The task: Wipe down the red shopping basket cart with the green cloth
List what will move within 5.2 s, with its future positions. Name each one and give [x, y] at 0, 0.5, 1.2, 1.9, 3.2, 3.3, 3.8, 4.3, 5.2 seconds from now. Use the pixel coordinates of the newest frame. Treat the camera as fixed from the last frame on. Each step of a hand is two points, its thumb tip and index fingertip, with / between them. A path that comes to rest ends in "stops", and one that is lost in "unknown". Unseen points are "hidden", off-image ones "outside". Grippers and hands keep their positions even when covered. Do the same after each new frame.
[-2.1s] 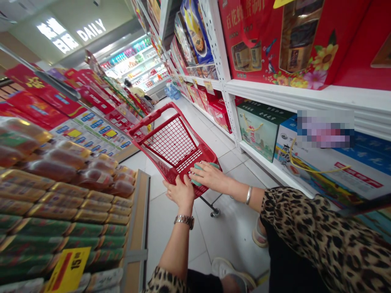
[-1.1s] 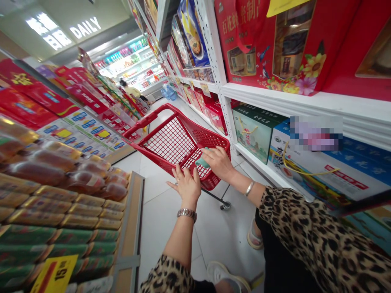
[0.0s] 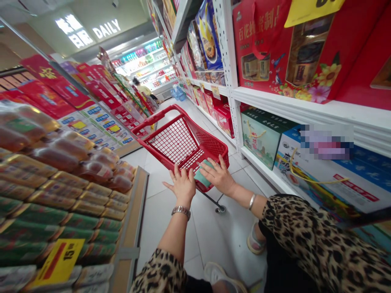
red shopping basket cart: [185, 149] [184, 150] [175, 158] [181, 165] [183, 164] [183, 165] [177, 170] [150, 196] outside
green cloth: [203, 174] [221, 156] [218, 156] [222, 151] [224, 144] [224, 144] [191, 164] [177, 175] [152, 213]
left hand: [189, 171]/[188, 171] [210, 168]/[202, 162] [180, 171]/[175, 159] [155, 173]/[146, 178] [172, 173]/[165, 180] [173, 173]/[166, 180] [164, 178]/[158, 184] [148, 200]/[144, 208] outside
right hand: [206, 175]/[198, 171] [227, 154]/[216, 151] [226, 155]/[216, 152] [229, 152]/[221, 146] unknown

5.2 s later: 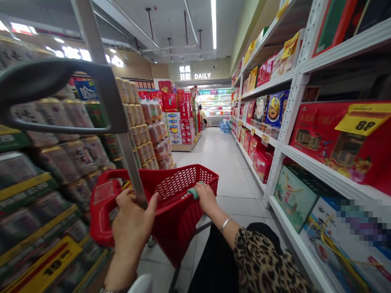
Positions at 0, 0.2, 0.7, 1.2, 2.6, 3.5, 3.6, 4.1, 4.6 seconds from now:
red shopping basket cart: [168, 203] [165, 205] [156, 203] [153, 208] [157, 227] [161, 230] [162, 229] [170, 219] [175, 213]
green cloth: [193, 193] [194, 193] [190, 196] [174, 202] [177, 222] [165, 234] [145, 245] [147, 246] [197, 215]
left hand: [153, 194]/[136, 194] [150, 201]/[142, 203] [134, 203]/[125, 207] [120, 204]/[108, 208] [132, 233]/[110, 236] [83, 253]/[95, 253] [80, 255]/[93, 253] [85, 236]/[94, 236] [109, 207]/[104, 208]
right hand: [200, 193]/[192, 188] [200, 196]/[191, 189] [197, 203]/[188, 190] [183, 208]/[173, 195] [190, 227]/[173, 214] [171, 233]/[161, 229] [151, 246]/[140, 242] [155, 253]/[141, 242] [203, 219]/[195, 211]

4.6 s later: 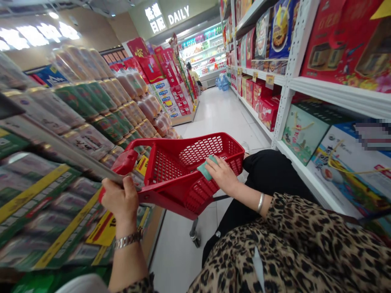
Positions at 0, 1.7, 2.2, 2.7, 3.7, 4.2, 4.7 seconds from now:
red shopping basket cart: [185, 171] [183, 166] [191, 164] [188, 165] stops
green cloth: [205, 169] [209, 166] [167, 176] [190, 173] [216, 159] [202, 165] [209, 160]
left hand: [123, 178]/[121, 179] [122, 158]/[117, 160] [131, 159]/[125, 161] [130, 160]/[127, 163] [135, 163]/[127, 166] [134, 165]/[124, 167] [140, 163]/[128, 165]
right hand: [211, 170]/[203, 167] [213, 164]/[211, 165] [171, 174]/[169, 172] [196, 173]/[189, 169] [220, 159]/[215, 155] [206, 167]/[201, 162] [212, 159]/[207, 157]

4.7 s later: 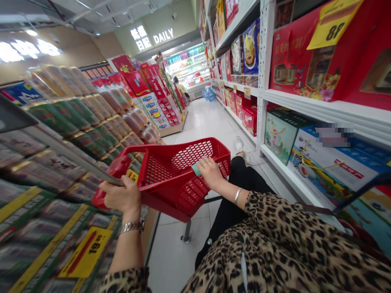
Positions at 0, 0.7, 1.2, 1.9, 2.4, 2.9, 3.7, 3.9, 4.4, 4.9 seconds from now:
red shopping basket cart: [174, 177] [179, 179] [181, 176] hidden hidden hidden [189, 170] stops
green cloth: [197, 169] [217, 154] [194, 170] [195, 168] [206, 159] [204, 165] [195, 167] [199, 166] [229, 147] [219, 155]
left hand: [124, 178]/[111, 181] [137, 194]/[131, 190] [139, 196]/[134, 215] unknown
right hand: [199, 168]/[195, 166] [224, 156]/[217, 150] [202, 172]/[191, 167] [204, 169]/[194, 165] [210, 158]/[205, 160] [207, 163]/[202, 165] [202, 167]/[194, 162] [205, 166]/[197, 162] [236, 148]/[227, 145] [225, 156]/[218, 152]

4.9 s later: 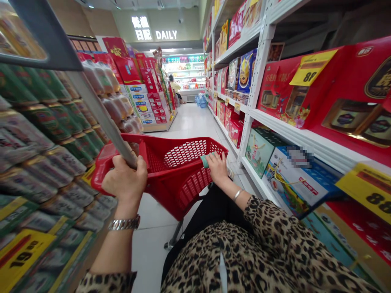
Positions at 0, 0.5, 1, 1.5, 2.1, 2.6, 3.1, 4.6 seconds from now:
green cloth: [205, 161] [169, 172] [202, 160] [193, 164] [191, 166] [216, 154] [180, 169] [216, 154]
right hand: [211, 162]/[204, 157] [178, 174]/[168, 168] [207, 160]/[200, 157] [197, 162]/[192, 162] [198, 166]/[188, 162] [223, 155]/[214, 152] [186, 167]/[181, 166] [216, 154]/[214, 153]

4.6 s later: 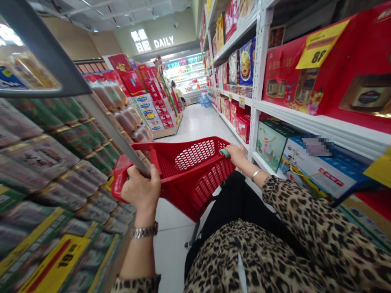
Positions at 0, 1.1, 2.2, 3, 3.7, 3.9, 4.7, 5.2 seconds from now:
green cloth: [224, 152] [164, 184] [204, 165] [209, 162] [204, 162] [180, 171] [196, 168] [210, 159]
left hand: [152, 167]/[139, 171] [151, 168]/[137, 171] [151, 168]/[135, 171] [151, 168]/[134, 172] [151, 168]/[136, 171] [151, 168]/[136, 171] [148, 169]/[133, 171] [138, 169]/[125, 172]
right hand: [225, 152]/[223, 150] [172, 182]/[158, 178] [212, 167]/[202, 161] [219, 164]/[208, 159] [214, 166]/[201, 159] [192, 173]/[176, 167] [203, 168]/[193, 164] [216, 158]/[209, 158]

